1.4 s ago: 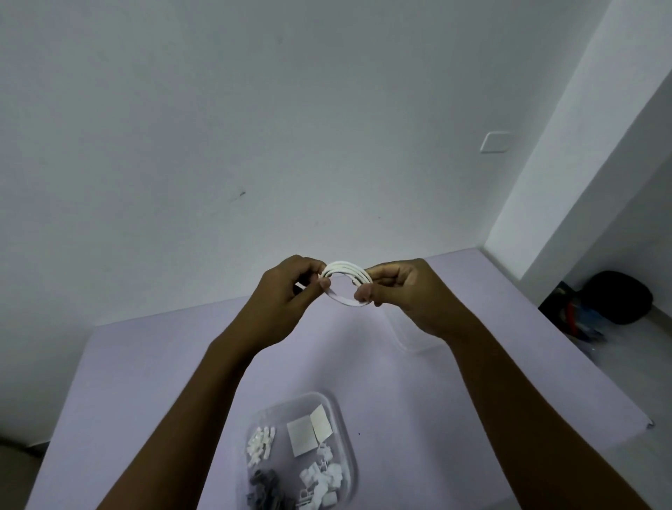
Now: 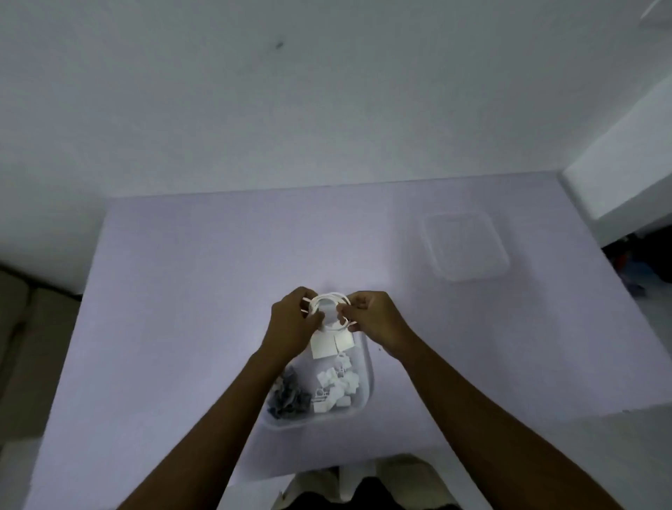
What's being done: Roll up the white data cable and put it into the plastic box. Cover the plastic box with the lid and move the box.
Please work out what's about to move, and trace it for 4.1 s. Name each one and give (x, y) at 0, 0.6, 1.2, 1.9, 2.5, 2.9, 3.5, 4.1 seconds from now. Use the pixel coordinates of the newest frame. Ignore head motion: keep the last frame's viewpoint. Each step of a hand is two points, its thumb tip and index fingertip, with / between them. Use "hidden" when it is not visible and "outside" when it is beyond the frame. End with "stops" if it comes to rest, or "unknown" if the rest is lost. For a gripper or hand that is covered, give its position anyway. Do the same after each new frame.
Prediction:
coiled white data cable: (330, 310) (302, 373) (304, 370) (307, 367) (307, 367) (307, 367) (307, 367) (369, 300)
clear plastic box with small parts: (316, 373) (316, 373) (316, 373) (316, 373) (316, 373) (316, 373) (304, 380) (374, 303)
clear plastic lid: (465, 246) (465, 246) (465, 246) (455, 256) (385, 289) (310, 376) (300, 381) (384, 293)
left hand: (320, 322)/(317, 311) (296, 360)/(286, 352) (399, 271)/(388, 267) (420, 267)/(409, 274) (337, 290)/(322, 282) (266, 380)/(261, 394) (259, 390)/(247, 389) (341, 301)/(331, 307)
right hand: (339, 313)/(340, 315) (306, 363)/(313, 366) (443, 261)/(443, 259) (479, 275)/(483, 262) (411, 295)/(412, 296) (347, 370)/(364, 378) (339, 377)/(348, 384) (408, 303)/(411, 308)

